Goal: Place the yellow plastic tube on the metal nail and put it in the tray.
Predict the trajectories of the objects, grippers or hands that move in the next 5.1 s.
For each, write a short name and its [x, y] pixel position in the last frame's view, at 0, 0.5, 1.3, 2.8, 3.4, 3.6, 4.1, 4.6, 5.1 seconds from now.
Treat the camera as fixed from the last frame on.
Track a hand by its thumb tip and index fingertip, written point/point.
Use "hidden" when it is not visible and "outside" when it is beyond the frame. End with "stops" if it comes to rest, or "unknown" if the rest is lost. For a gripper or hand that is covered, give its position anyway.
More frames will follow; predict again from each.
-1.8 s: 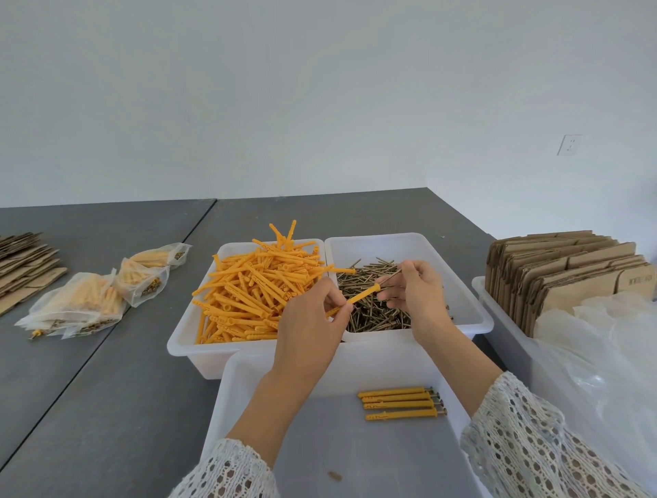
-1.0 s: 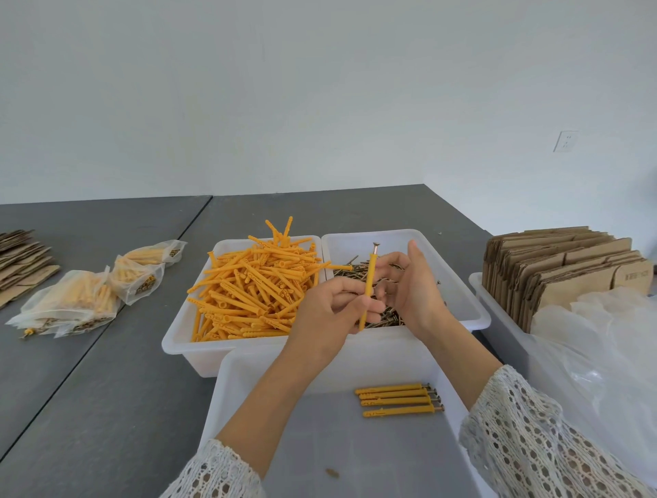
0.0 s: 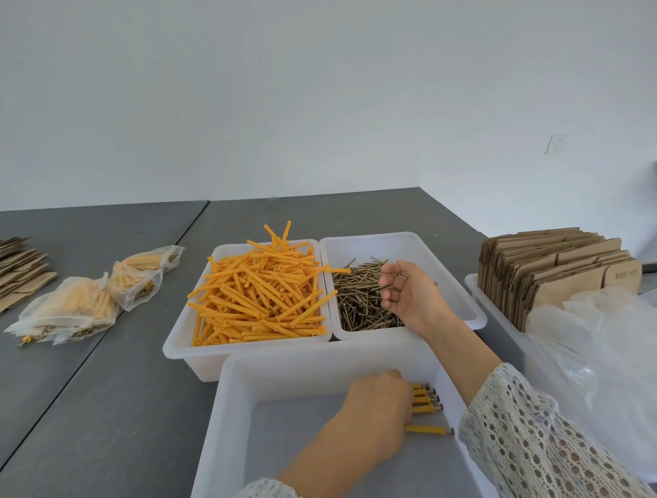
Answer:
yellow plastic tube: [414, 428] [412, 421] [402, 419] stops
metal nail: [450, 431] [444, 418] stops
yellow plastic tube: hidden hidden hidden [329, 275] [334, 303] [334, 304] [344, 293] [415, 385] [427, 431]
metal nail: hidden hidden hidden [408, 264] [384, 274] [378, 280] [363, 275] [442, 372] [449, 425]
left hand: [393, 411]/[397, 408] [388, 406]/[393, 401] [391, 323]/[393, 332] [334, 293]/[346, 300] [333, 303]/[334, 295] [334, 304]/[335, 296] [342, 295]/[345, 297] [413, 382]/[412, 379] [418, 419]/[414, 411]
right hand: [394, 265]/[381, 272] [391, 265]/[378, 273] [387, 300]/[380, 303] [415, 259]/[408, 259] [405, 257]/[404, 262] [399, 258]/[396, 263] [402, 257]/[381, 269] [421, 266]/[405, 269] [410, 270]/[399, 271]

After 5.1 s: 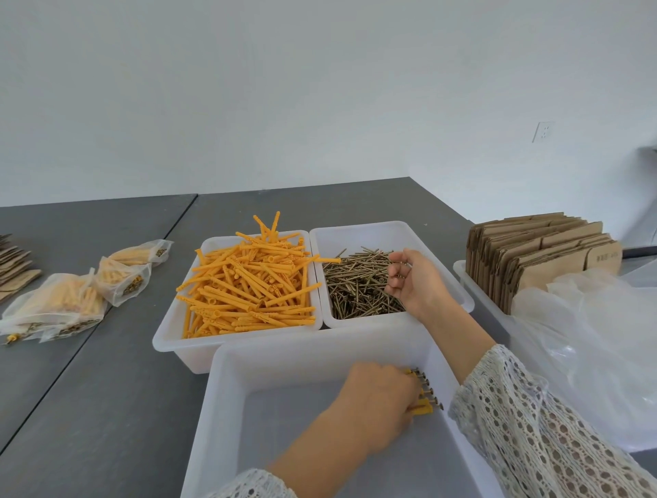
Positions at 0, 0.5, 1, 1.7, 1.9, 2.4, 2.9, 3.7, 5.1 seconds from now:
yellow plastic tube: [414, 411] [417, 409] [391, 410] stops
yellow plastic tube: hidden hidden hidden [302, 301] [302, 306] [307, 285] [331, 303] [338, 299] [323, 298]
metal nail: hidden hidden hidden hidden hidden hidden [396, 263] [381, 238] [330, 284]
left hand: [408, 402]/[404, 395] [410, 395]/[405, 401] [426, 357]/[409, 359] [282, 304]/[284, 292] [282, 301]/[286, 297] [309, 283]/[310, 282] [332, 272]/[326, 296] [344, 296]/[326, 323] [335, 291]/[334, 304]
right hand: [399, 257]/[388, 259] [395, 257]/[385, 260] [392, 262]/[382, 263] [386, 273]/[382, 262] [370, 283]/[365, 275] [391, 273]/[374, 272] [403, 262]/[391, 257] [362, 253]/[359, 257] [330, 284]/[329, 284]

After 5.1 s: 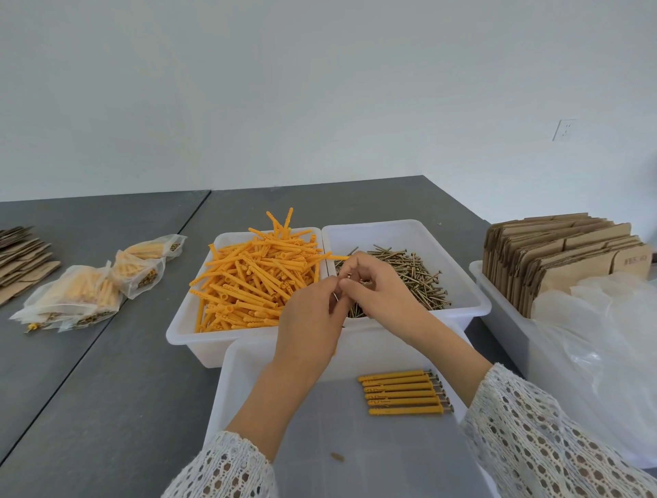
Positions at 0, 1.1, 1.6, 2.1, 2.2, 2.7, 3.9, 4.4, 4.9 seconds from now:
yellow plastic tube: [337, 296] [395, 381] [423, 427] [408, 425] stops
metal nail: [344, 281] [428, 339] [456, 420] stops
yellow plastic tube: hidden hidden hidden hidden hidden hidden [329, 283] [340, 296] [340, 297]
metal nail: hidden hidden hidden hidden hidden hidden [402, 239] [398, 250] [393, 258]
left hand: [348, 289]/[347, 303] [412, 373]/[401, 371] [420, 410]/[410, 406] [428, 385]/[420, 381] [425, 357]/[416, 360] [311, 307]/[296, 304] [332, 296]/[329, 280] [340, 300]/[346, 299] [338, 300]/[341, 297]
right hand: [343, 282]/[342, 282] [420, 246]/[397, 257] [405, 255]/[396, 261] [397, 261]/[392, 264] [397, 262]/[390, 265] [384, 291]/[392, 287] [400, 260]/[396, 252] [375, 260]/[364, 272] [373, 264]/[370, 258]

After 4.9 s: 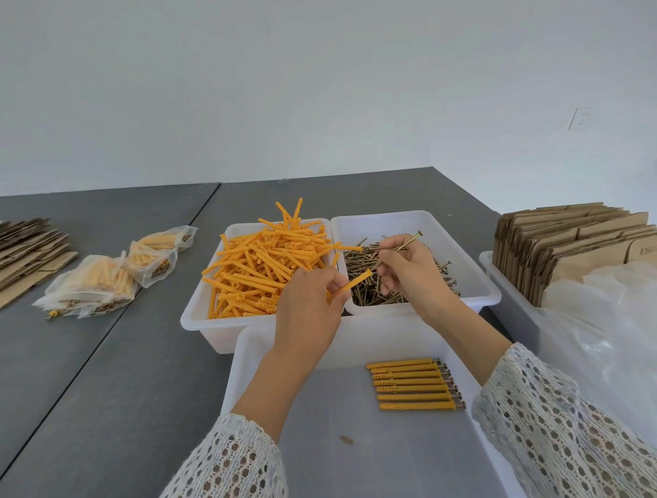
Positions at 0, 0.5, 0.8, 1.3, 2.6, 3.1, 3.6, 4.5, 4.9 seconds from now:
yellow plastic tube: [349, 285] [347, 284] [343, 268] [412, 384] [421, 419] stops
metal nail: [402, 247] [384, 249] [351, 239] [439, 349] [467, 420] stops
yellow plastic tube: hidden hidden hidden hidden hidden hidden [325, 261] [352, 280] [351, 277]
metal nail: hidden hidden hidden hidden hidden hidden [399, 272] [397, 246] [404, 244]
left hand: [348, 289]/[350, 285] [348, 285]/[349, 285] [346, 275]/[346, 274] [418, 388]/[410, 383] [336, 288]/[332, 274] [303, 291]/[303, 284] [311, 263]/[330, 255] [357, 271]/[349, 278] [354, 274]/[342, 278]
right hand: [383, 253]/[379, 248] [361, 255]/[365, 263] [380, 235]/[368, 256] [436, 243]/[415, 249] [384, 276]/[386, 271] [390, 280]/[393, 289] [401, 270]/[397, 283] [393, 251]/[414, 222] [396, 250]/[419, 227]

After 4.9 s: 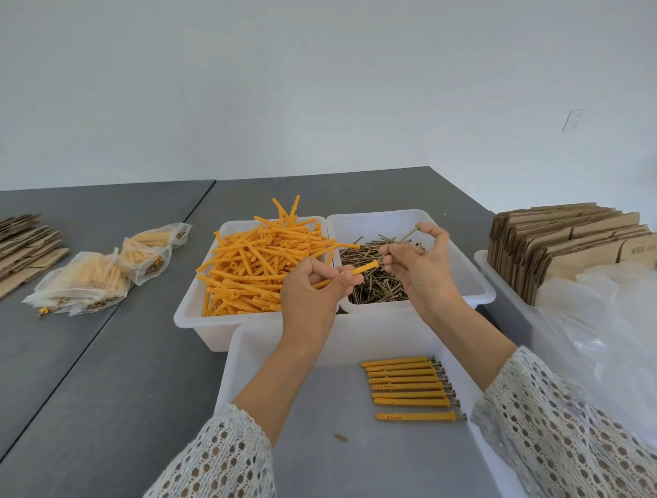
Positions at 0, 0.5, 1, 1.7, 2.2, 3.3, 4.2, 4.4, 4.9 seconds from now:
yellow plastic tube: [346, 275] [340, 274] [340, 269] [374, 289] [436, 416] [433, 418] [416, 414] stops
metal nail: [399, 242] [385, 245] [374, 246] [391, 258] [467, 415] [462, 418] stops
left hand: [349, 271]/[338, 275] [341, 271]/[331, 271] [340, 265]/[334, 265] [377, 282]/[383, 284] [432, 408]/[425, 405] [438, 408]/[427, 392] [341, 280]/[345, 275] [298, 292]/[291, 285] [292, 285]/[296, 280]
right hand: [391, 248]/[414, 225] [376, 253]/[398, 231] [357, 262]/[379, 235] [420, 241]/[406, 241] [423, 253]/[411, 251] [417, 256]/[404, 254] [369, 277]/[384, 287] [379, 283]/[385, 291] [380, 266]/[384, 276]

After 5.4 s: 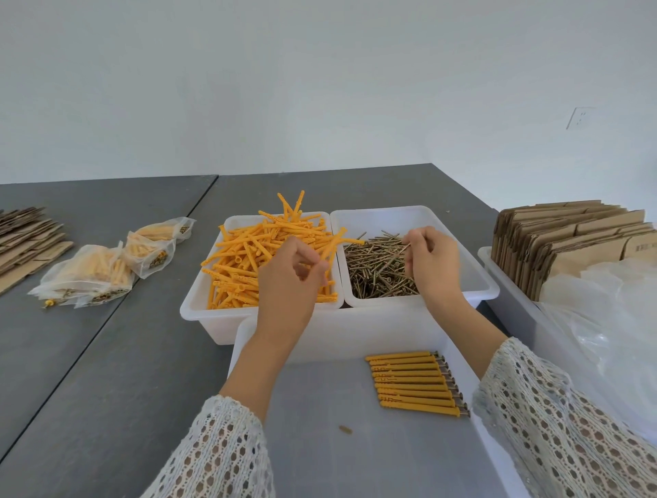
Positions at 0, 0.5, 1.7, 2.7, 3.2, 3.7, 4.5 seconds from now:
yellow plastic tube: [326, 253] [346, 273] [427, 344] [439, 421] [424, 421] stops
metal nail: [407, 246] [402, 241] [453, 302] [470, 421] stops
yellow plastic tube: hidden hidden hidden hidden hidden [315, 273] [352, 267]
left hand: [324, 260]/[318, 259] [341, 280]/[346, 274] [423, 347]/[426, 344] [440, 397]/[424, 389] [320, 286]/[315, 274] [316, 276]/[315, 274] [335, 269]/[349, 263]
right hand: [417, 233]/[402, 245] [429, 226]/[409, 233] [433, 232]/[406, 242] [415, 244]/[401, 248] [384, 279]/[385, 284] [403, 265]/[407, 281] [418, 225]/[388, 247]

